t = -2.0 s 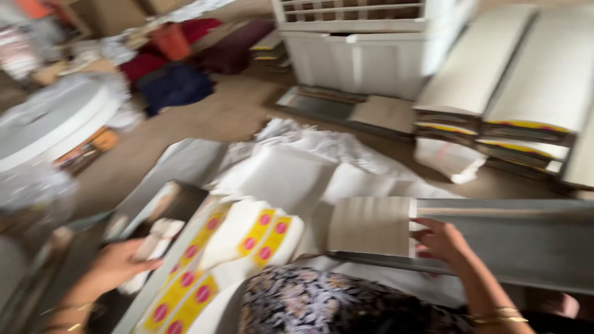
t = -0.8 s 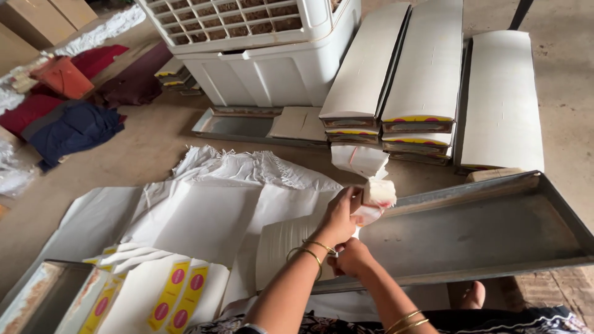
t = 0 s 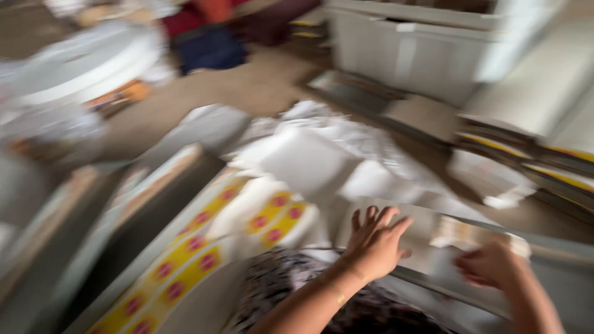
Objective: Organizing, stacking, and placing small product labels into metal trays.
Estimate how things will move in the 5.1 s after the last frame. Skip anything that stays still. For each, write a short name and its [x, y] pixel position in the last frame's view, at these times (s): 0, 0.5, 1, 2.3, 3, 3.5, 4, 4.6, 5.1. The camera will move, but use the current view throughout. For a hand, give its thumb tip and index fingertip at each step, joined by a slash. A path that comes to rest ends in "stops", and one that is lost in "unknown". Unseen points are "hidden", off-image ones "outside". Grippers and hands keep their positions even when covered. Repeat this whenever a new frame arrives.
rubber-banded bundle of white paper strips: [478, 239] [492, 245] [511, 251] stops
stack of yellow and pink labels: hidden hidden [300, 221] [286, 223] [289, 220] [372, 224] [382, 300] [396, 316] [386, 317]
left hand: [408, 249]/[410, 219] [236, 278]/[224, 245] [250, 244]/[235, 225] [236, 228]/[232, 203] [233, 226]/[230, 202] [232, 223]/[227, 203] [364, 278]/[362, 275] [381, 306]/[391, 304] [363, 311]/[377, 297]
right hand: [457, 259]/[457, 265] [332, 255]/[334, 241] [313, 211]/[325, 200] [280, 219]/[284, 212] [292, 210]/[296, 204] [377, 210]/[376, 204] [402, 291]/[394, 281] [417, 310]/[400, 296] [409, 311]/[395, 290]

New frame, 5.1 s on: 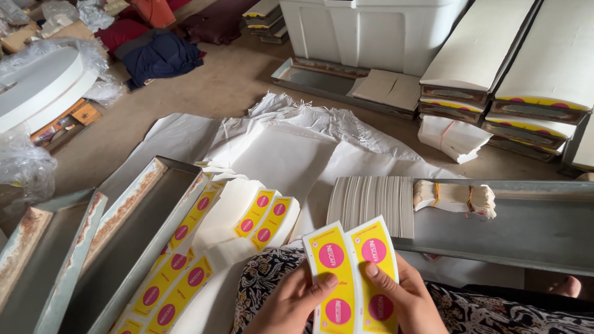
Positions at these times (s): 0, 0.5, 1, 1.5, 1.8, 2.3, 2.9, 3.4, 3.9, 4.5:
stack of yellow and pink labels: [353, 278] [378, 268] [343, 276] [300, 301] [269, 326] [285, 322] [291, 327] [286, 318] [263, 308] [255, 318]
left hand: [330, 278]/[342, 262] [384, 265]/[350, 247] [348, 275]/[336, 259] [271, 329]/[254, 290] outside/[239, 313] outside/[200, 307] [274, 298]/[264, 276] outside/[262, 301] outside/[182, 292] outside/[217, 297]
right hand: [372, 266]/[358, 252] [391, 293]/[382, 250] [373, 263]/[350, 262] [318, 325]/[316, 278] [305, 332]/[279, 296] [320, 331]/[290, 293] [331, 281]/[292, 268] [308, 331]/[295, 289] [289, 322]/[276, 282] [257, 333]/[260, 289]

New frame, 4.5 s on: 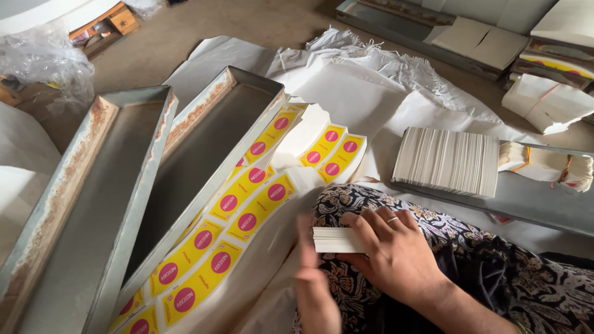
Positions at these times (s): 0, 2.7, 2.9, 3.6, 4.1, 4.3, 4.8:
stack of yellow and pink labels: [347, 240] [480, 187] outside outside [563, 186] [559, 185] [526, 181]
left hand: [298, 272]/[302, 217] [447, 182]/[478, 139] [553, 153]/[565, 122] outside [505, 175]/[516, 164] [509, 172]/[514, 155] [506, 221]/[510, 170]
right hand: [342, 256]/[349, 216] [505, 200]/[507, 194] outside outside [551, 180]/[564, 193] [531, 179]/[550, 193] [507, 175]/[518, 187]

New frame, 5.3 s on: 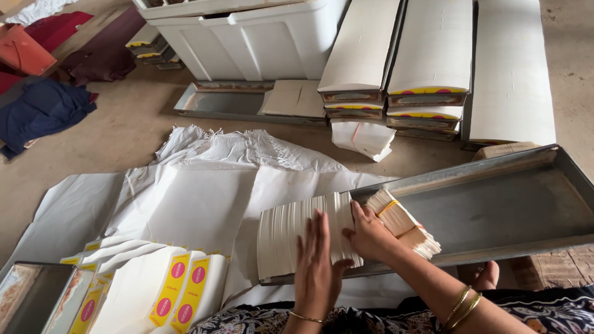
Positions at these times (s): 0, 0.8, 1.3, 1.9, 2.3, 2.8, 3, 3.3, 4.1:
left hand: [351, 266]/[324, 215] [360, 268]/[337, 218] [333, 218]/[307, 189] [336, 268]/[330, 221] [351, 269]/[343, 217] [346, 221]/[319, 195] [366, 256]/[353, 207] [365, 247]/[348, 205] [246, 238]/[254, 234]
right hand: [345, 229]/[357, 199] [349, 221]/[350, 194] [348, 224]/[350, 195] [345, 221]/[348, 195] [347, 227]/[348, 194] [347, 229]/[347, 197] [349, 228]/[346, 195] [349, 211]/[344, 201] [394, 228]/[400, 199]

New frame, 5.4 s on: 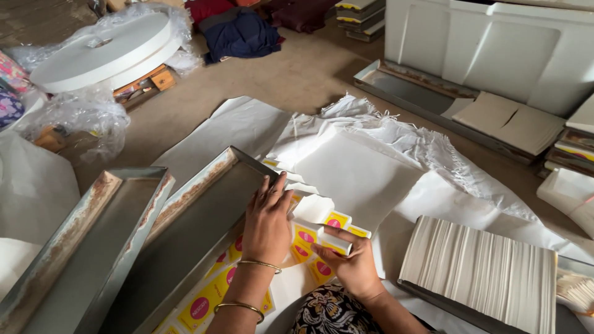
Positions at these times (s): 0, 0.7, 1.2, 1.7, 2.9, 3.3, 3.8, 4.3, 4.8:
stack of yellow and pink labels: [320, 247] [303, 259] [313, 259] [409, 230] outside outside outside outside outside
left hand: [286, 213]/[290, 190] [259, 277]/[265, 261] [267, 275]/[270, 256] [270, 275]/[272, 250] outside outside/[380, 319] outside outside outside
right hand: [315, 248]/[319, 232] [307, 273]/[303, 243] [314, 273]/[313, 248] [404, 243]/[407, 224] outside outside outside outside outside

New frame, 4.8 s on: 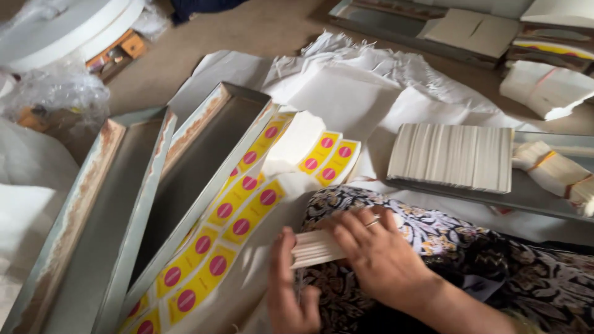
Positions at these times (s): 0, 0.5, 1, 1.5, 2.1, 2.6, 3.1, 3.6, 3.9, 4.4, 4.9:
stack of yellow and pink labels: [327, 247] [330, 241] [356, 237] [343, 241] [350, 238] [329, 240] [329, 244] [352, 242] [344, 241] [330, 243] [589, 123]
left hand: [319, 279]/[293, 235] [269, 271]/[276, 226] [338, 213]/[327, 196] [322, 204]/[318, 195] [335, 254]/[333, 213] [259, 258]/[278, 220] [257, 267]/[284, 217] [351, 219]/[338, 208] [339, 216]/[334, 207] [319, 255]/[315, 215] [490, 162]/[507, 133]
right hand: [352, 255]/[327, 216] [342, 256]/[329, 211] [359, 252]/[353, 199] [348, 265]/[347, 208] [361, 256]/[368, 206] [354, 254]/[340, 206] [335, 262]/[331, 213] [354, 248]/[355, 219] [345, 241]/[347, 219] [340, 267]/[347, 223] [590, 132]/[581, 130]

